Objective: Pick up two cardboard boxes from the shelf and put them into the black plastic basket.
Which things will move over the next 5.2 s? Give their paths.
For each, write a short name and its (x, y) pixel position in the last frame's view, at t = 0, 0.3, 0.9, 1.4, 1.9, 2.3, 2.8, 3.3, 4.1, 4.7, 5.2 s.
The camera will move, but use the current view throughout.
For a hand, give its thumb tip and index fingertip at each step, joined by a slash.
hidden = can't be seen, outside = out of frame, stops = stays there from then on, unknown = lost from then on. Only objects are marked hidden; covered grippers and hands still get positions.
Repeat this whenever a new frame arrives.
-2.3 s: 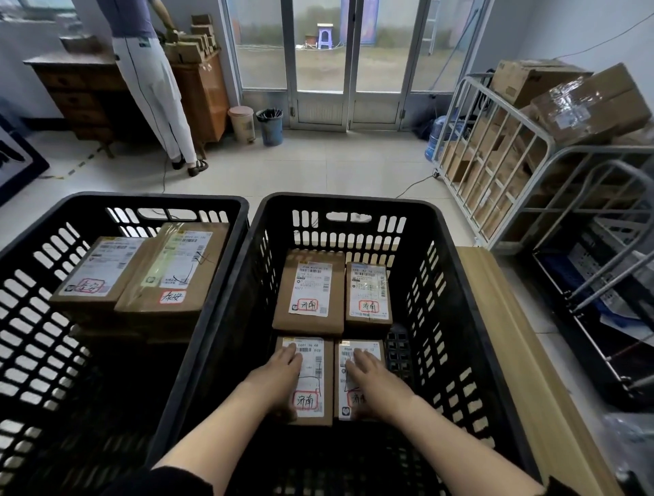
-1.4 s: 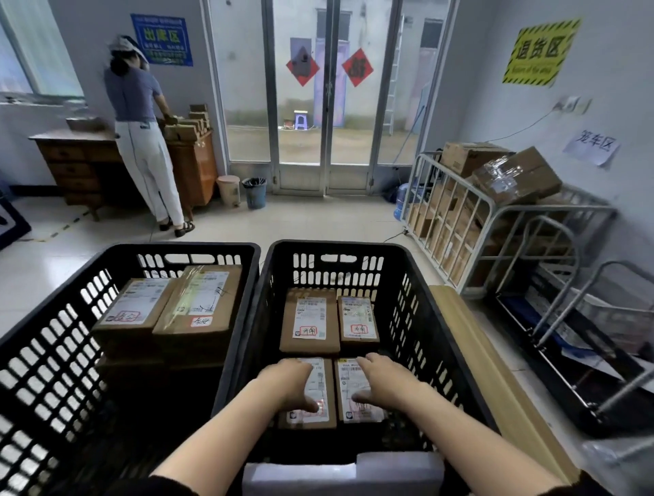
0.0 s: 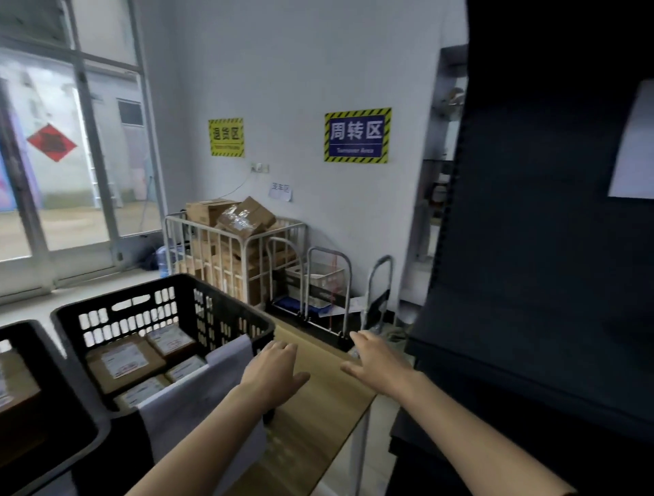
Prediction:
wide cardboard box with green-edged label: hidden outside outside outside outside outside outside (625, 327) (643, 324) stops
left hand: (310, 369)/(298, 341) (416, 381)/(400, 349) outside outside outside outside (650, 319)/(637, 322) (611, 307)/(574, 286) outside outside outside
right hand: (337, 361)/(349, 329) (455, 381)/(460, 342) outside outside outside outside outside outside outside outside outside

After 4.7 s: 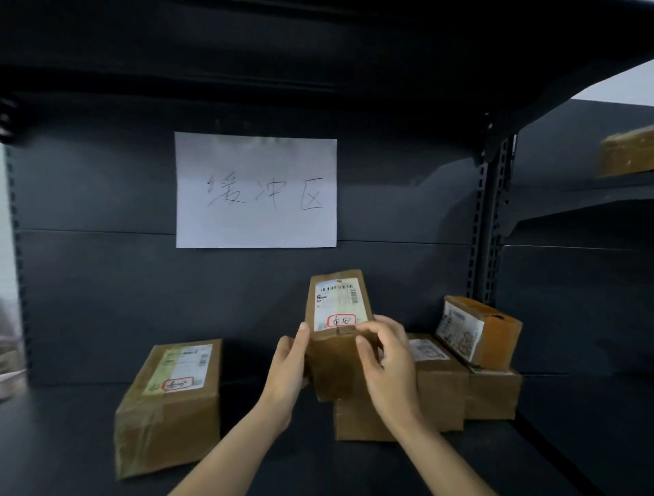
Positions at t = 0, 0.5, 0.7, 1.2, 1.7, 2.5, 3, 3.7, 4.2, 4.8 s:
wide cardboard box with green-edged label: (172, 404) (172, 404) (172, 404) (172, 404) (173, 401) (170, 402) (146, 422) outside hidden hidden
narrow cardboard box with blue-topped label: (340, 333) (274, 336) (263, 377) (260, 400) (252, 385) (251, 386) (251, 399) (94, 469) hidden hidden
left hand: (305, 322)/(313, 336) (255, 358)/(243, 359) (244, 385)/(231, 386) (198, 411)/(183, 392) (140, 390)/(126, 387) (137, 418)/(132, 391) (112, 486)/(108, 414) outside unknown
right hand: (357, 339)/(352, 329) (285, 370)/(302, 333) (275, 394)/(288, 361) (270, 394)/(289, 367) (264, 369)/(264, 362) (261, 396)/(269, 367) (263, 457)/(278, 387) outside/(137, 453) unknown

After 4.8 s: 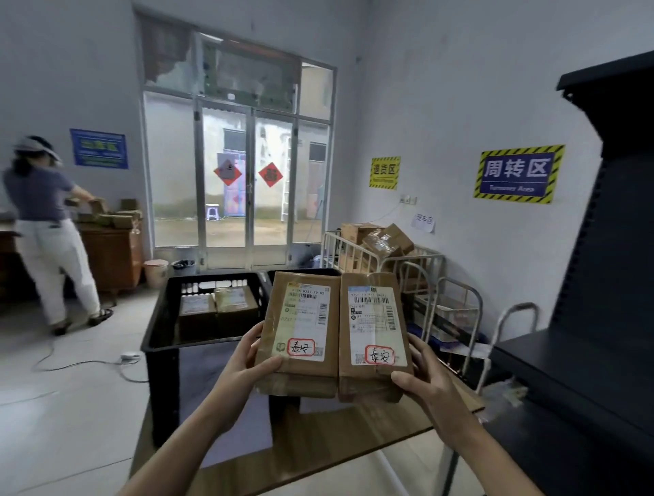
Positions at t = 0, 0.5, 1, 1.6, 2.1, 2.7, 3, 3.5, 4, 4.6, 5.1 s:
wide cardboard box with green-edged label: (300, 332) (211, 320) (215, 280) (210, 281) (205, 321) (206, 341) (202, 347) (198, 353) (201, 346) stops
narrow cardboard box with blue-topped label: (373, 335) (277, 310) (265, 269) (251, 278) (243, 315) (242, 340) (238, 347) (235, 348) (237, 346) stops
left hand: (283, 361)/(271, 320) (201, 349)/(184, 316) (207, 300)/(185, 278) (203, 307)/(194, 283) (190, 353)/(190, 330) (189, 369)/(185, 336) (181, 371)/(187, 347) (179, 370)/(176, 371) (186, 379)/(183, 358) (189, 369)/(192, 350) (187, 376)/(195, 349)
right hand: (393, 378)/(398, 332) (293, 343)/(302, 305) (278, 289)/(281, 268) (260, 283)/(264, 274) (255, 332)/(254, 320) (253, 355)/(257, 346) (251, 360)/(256, 351) (247, 357)/(247, 358) (243, 357)/(246, 352) (234, 367)/(229, 349) (235, 368)/(227, 347)

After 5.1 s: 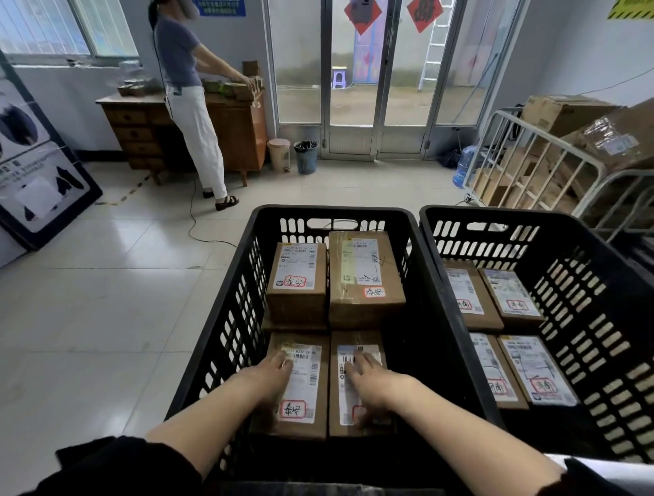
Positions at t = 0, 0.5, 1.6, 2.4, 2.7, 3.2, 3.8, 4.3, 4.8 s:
left hand: (276, 408)/(293, 348) (308, 406)/(304, 343) outside/(424, 407) outside unknown
right hand: (354, 411)/(343, 353) (362, 409)/(360, 347) outside/(549, 459) unknown

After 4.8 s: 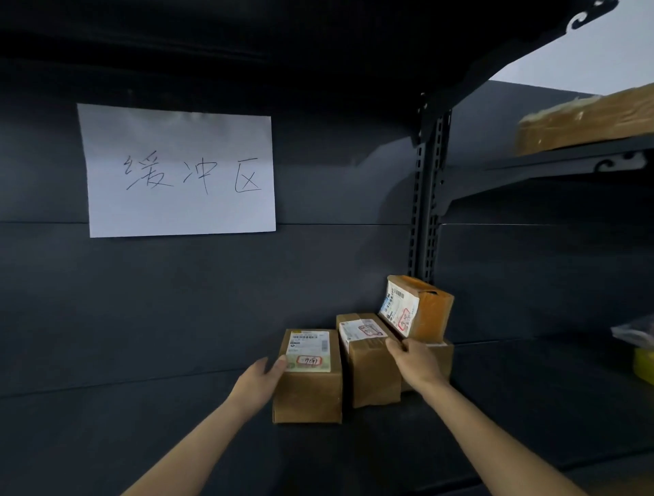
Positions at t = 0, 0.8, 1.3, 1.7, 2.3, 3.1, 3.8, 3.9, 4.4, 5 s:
cardboard box with yellow-logo label: (309, 374) (265, 364) (246, 372) (244, 373) (232, 386) outside hidden hidden hidden hidden
narrow cardboard box with sideways label: (369, 358) (328, 334) (311, 358) (310, 360) (302, 370) (115, 472) hidden hidden hidden hidden
left hand: (286, 354)/(271, 355) (249, 409)/(237, 370) (234, 418)/(220, 373) (241, 402)/(224, 373) (213, 396)/(205, 381) outside unknown
right hand: (387, 336)/(394, 346) (344, 374)/(352, 343) (330, 406)/(334, 366) (310, 385)/(322, 353) (316, 373)/(314, 352) (136, 473)/(136, 431) unknown

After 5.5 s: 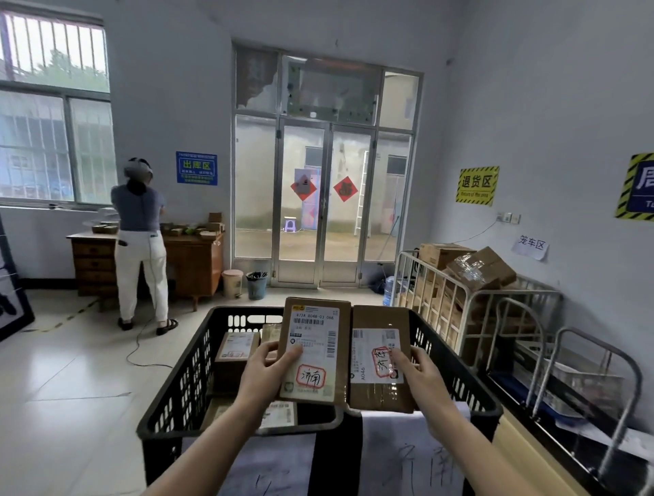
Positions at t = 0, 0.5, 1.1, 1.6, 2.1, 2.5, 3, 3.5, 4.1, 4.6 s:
cardboard box with yellow-logo label: (313, 351) (358, 317) (373, 316) (369, 337) (358, 342) (354, 343) (357, 339) (356, 342) (358, 339) (361, 336)
narrow cardboard box with sideways label: (380, 358) (411, 324) (413, 320) (400, 338) (387, 340) (383, 339) (385, 335) (383, 338) (385, 335) (389, 331)
left hand: (301, 347)/(291, 345) (345, 314)/(340, 313) (363, 314)/(362, 316) (363, 334)/(353, 339) (351, 339)/(349, 346) (347, 340)/(342, 345) (358, 338)/(345, 325) (361, 347)/(350, 333) (363, 340)/(353, 329) (368, 339)/(356, 327)
right hand: (392, 350)/(391, 350) (418, 317)/(419, 319) (417, 314)/(416, 317) (404, 331)/(402, 336) (391, 335)/(389, 339) (388, 334)/(388, 339) (382, 332)/(384, 322) (377, 340)/(378, 332) (383, 333)/(382, 329) (388, 336)/(388, 327)

